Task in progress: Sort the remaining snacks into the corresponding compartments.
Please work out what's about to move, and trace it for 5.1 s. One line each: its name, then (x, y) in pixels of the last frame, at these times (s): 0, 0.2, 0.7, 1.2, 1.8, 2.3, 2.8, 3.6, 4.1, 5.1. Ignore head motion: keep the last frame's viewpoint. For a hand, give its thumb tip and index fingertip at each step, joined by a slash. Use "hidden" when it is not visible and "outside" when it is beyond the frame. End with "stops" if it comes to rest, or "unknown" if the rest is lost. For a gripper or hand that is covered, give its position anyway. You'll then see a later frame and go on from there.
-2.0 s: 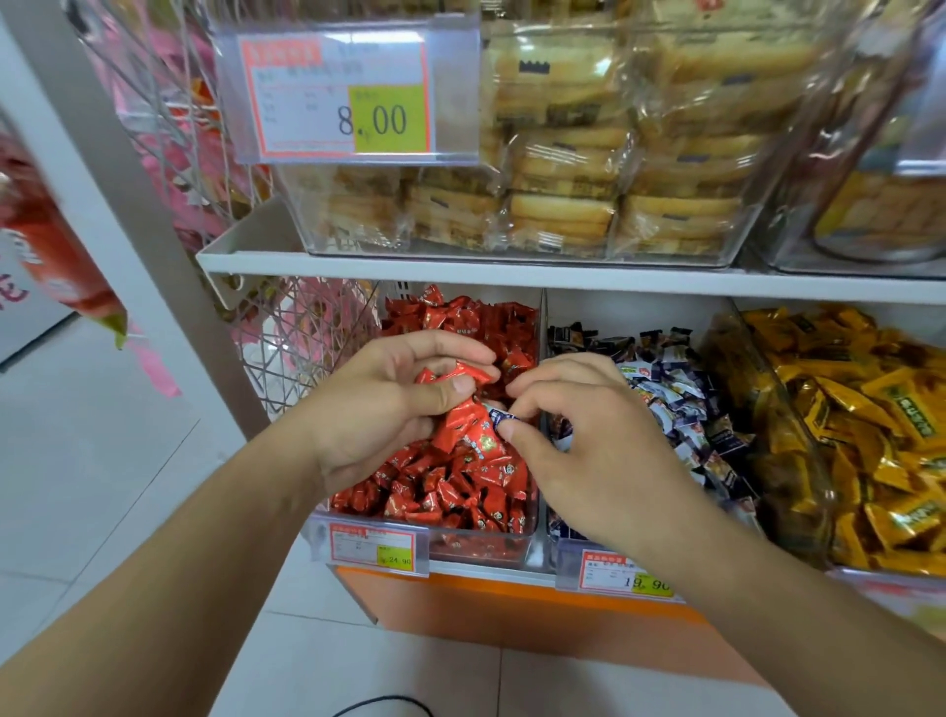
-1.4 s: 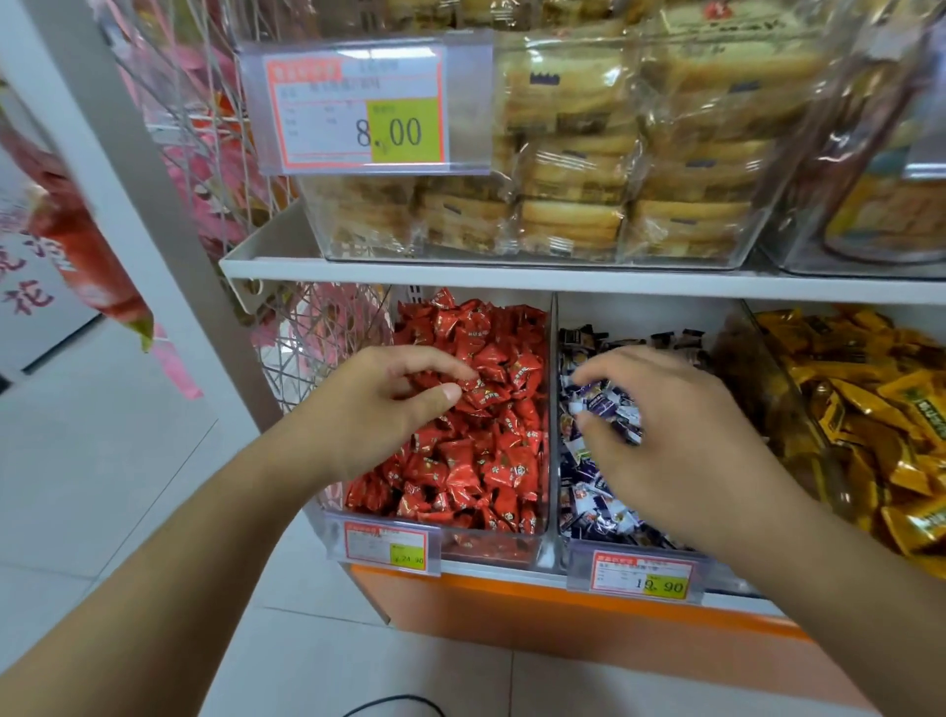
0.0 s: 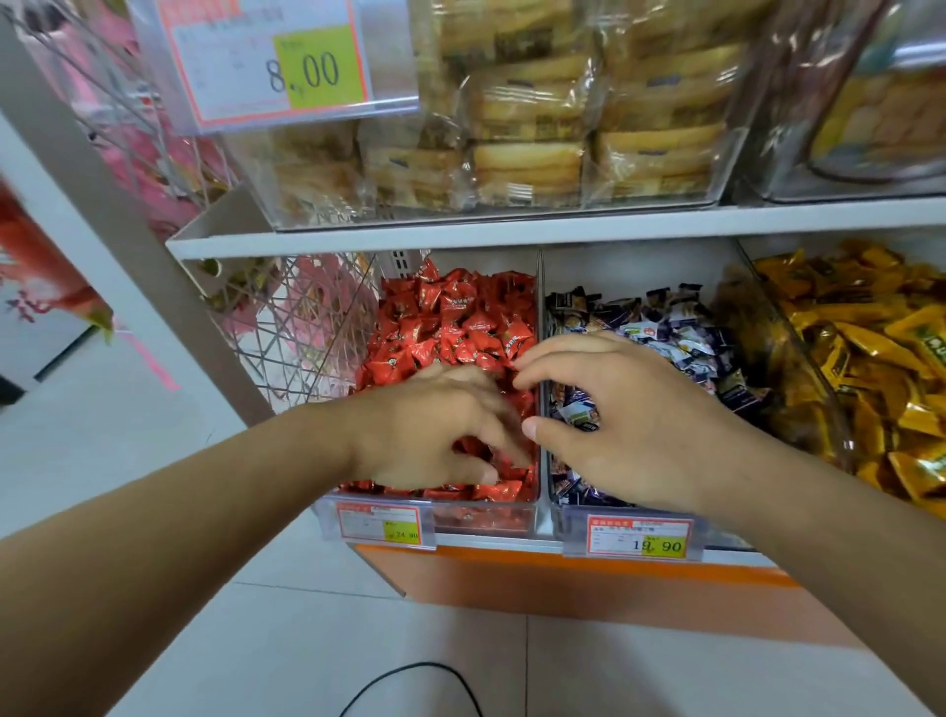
left hand: (500, 479)/(532, 464) (472, 488)/(493, 471) (461, 433)/(482, 416) (488, 459)/(499, 434) (463, 440)/(483, 423) unknown
right hand: (523, 421)/(510, 381) (525, 422)/(517, 390) (525, 419)/(521, 392) (525, 420)/(519, 395) (527, 423)/(517, 395) (529, 421)/(514, 393) (528, 418)/(516, 395) (522, 418)/(505, 383) (377, 490)/(344, 432) (377, 435)/(337, 373)

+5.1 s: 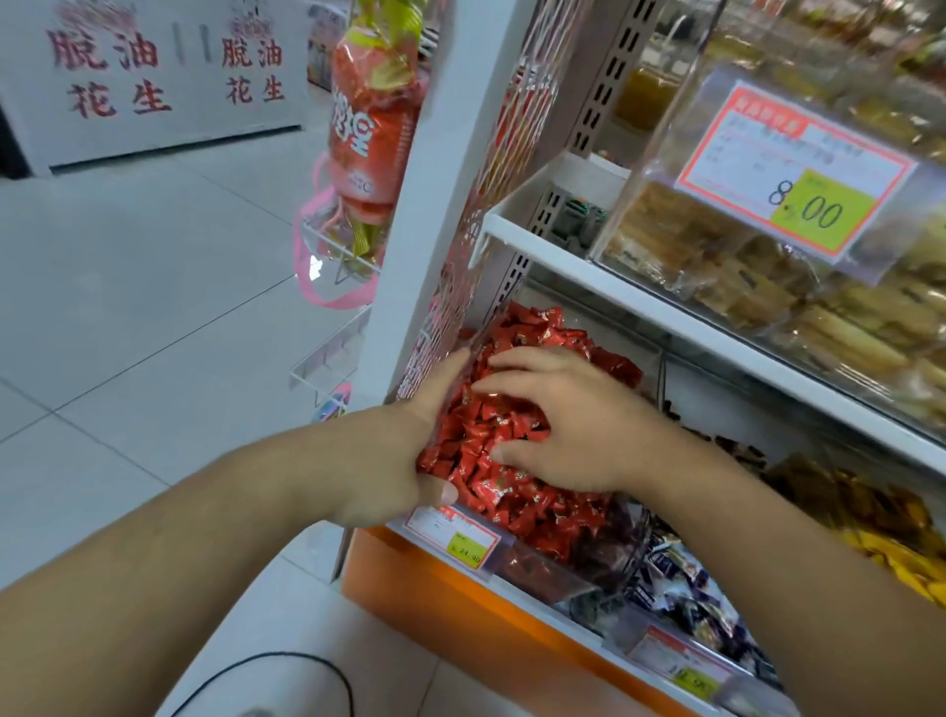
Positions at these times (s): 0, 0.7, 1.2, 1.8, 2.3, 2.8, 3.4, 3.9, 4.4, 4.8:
dark blue and white wrapped candy: hidden hidden hidden (492, 468) (492, 468) (492, 468) (492, 468) (500, 473) (509, 478) (515, 451)
right hand: (488, 449)/(470, 371) (512, 460)/(511, 436) (492, 460)/(466, 424) (516, 478)/(510, 460) (512, 464)/(505, 439) (501, 490)/(485, 434) (515, 485)/(488, 459) (528, 481)/(484, 471) (537, 480)/(491, 474) (533, 479)/(492, 459)

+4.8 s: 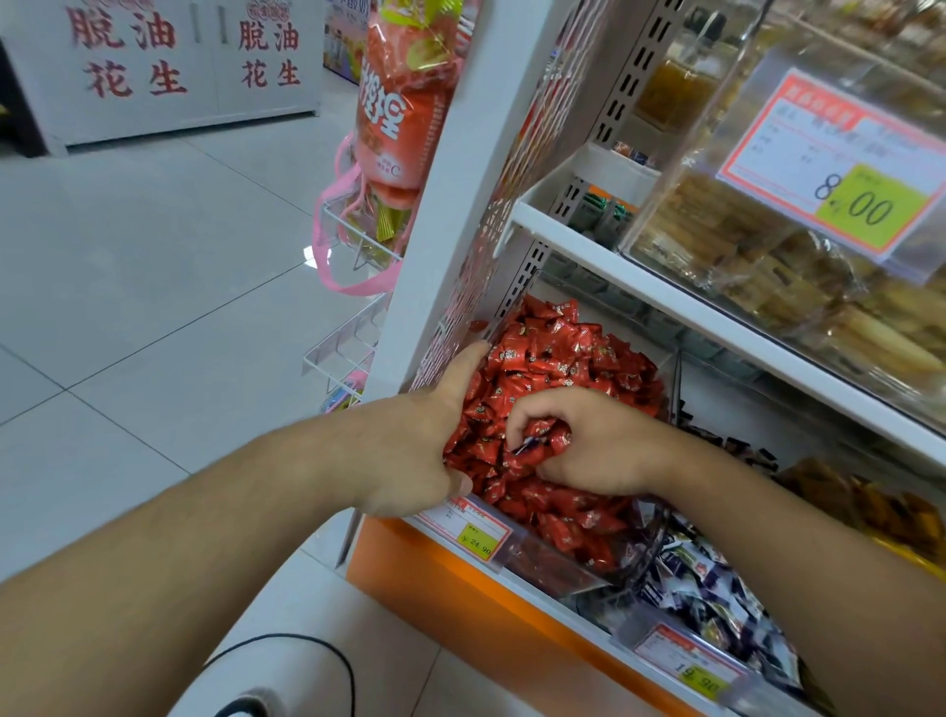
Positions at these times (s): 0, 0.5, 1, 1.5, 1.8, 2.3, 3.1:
dark blue and white wrapped candy: (529, 444) (557, 421) hidden hidden hidden hidden hidden
right hand: (544, 473)/(504, 451) (520, 441)/(538, 415) (537, 440)/(567, 434) (725, 444)/(716, 402) (474, 488)/(448, 419) (510, 486)/(495, 445) (490, 463)/(456, 411)

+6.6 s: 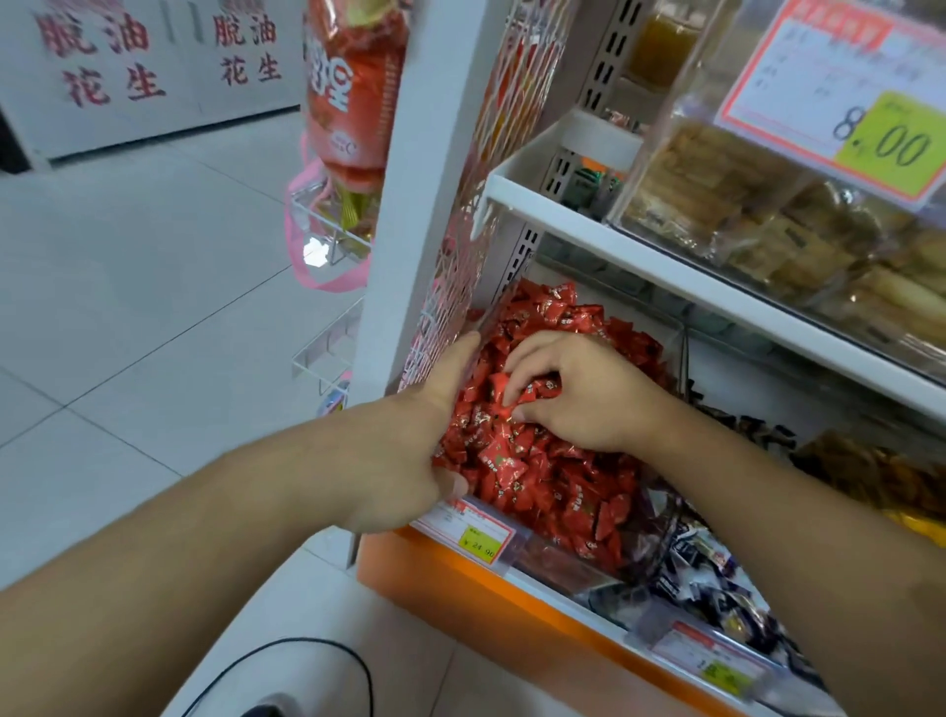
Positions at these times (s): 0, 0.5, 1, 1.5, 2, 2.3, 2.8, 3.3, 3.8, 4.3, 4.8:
right hand: (511, 416)/(503, 407) (450, 466)/(460, 449) (499, 429)/(518, 426) (624, 421)/(603, 383) (659, 461)/(652, 412) (659, 459)/(654, 412) (664, 449)/(659, 404) (669, 450)/(663, 407) stops

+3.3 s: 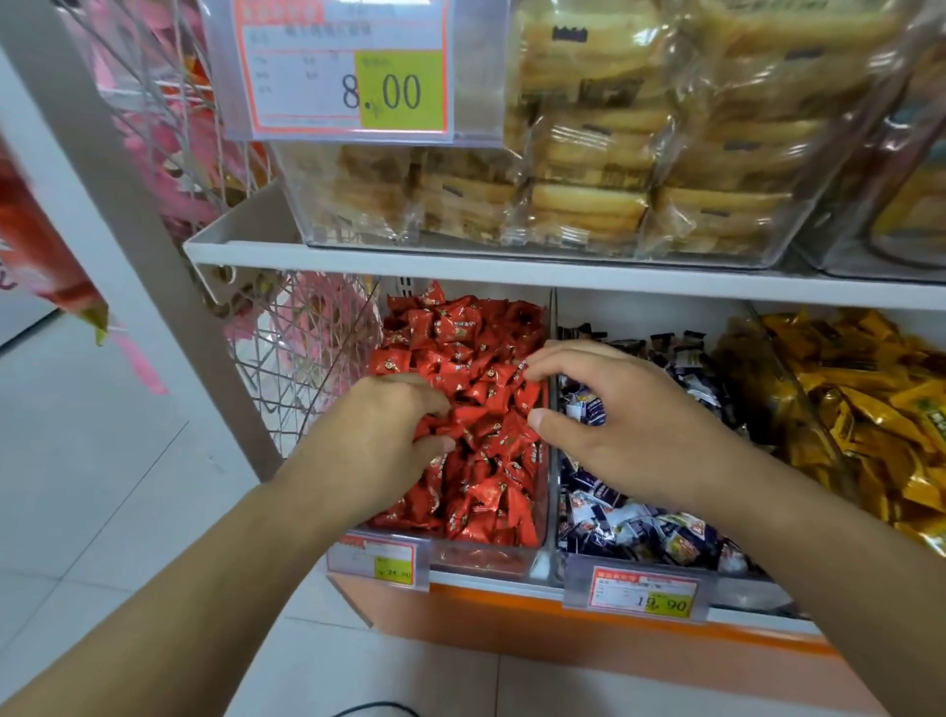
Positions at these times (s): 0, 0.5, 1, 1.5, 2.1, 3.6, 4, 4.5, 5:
left hand: (456, 436)/(453, 409) (493, 437)/(505, 360) (461, 459)/(468, 446) (434, 445)/(449, 439) (523, 439)/(532, 371) (586, 488)/(580, 370) (585, 484)/(579, 370) (590, 479)/(600, 368) (919, 567)/outside
right hand: (532, 410)/(520, 371) (530, 409)/(516, 376) (532, 410)/(521, 381) (533, 408)/(522, 376) (578, 507)/(561, 397) (595, 470)/(586, 384) (650, 370)/(640, 314) (809, 398)/(762, 336) (890, 451)/(879, 381)

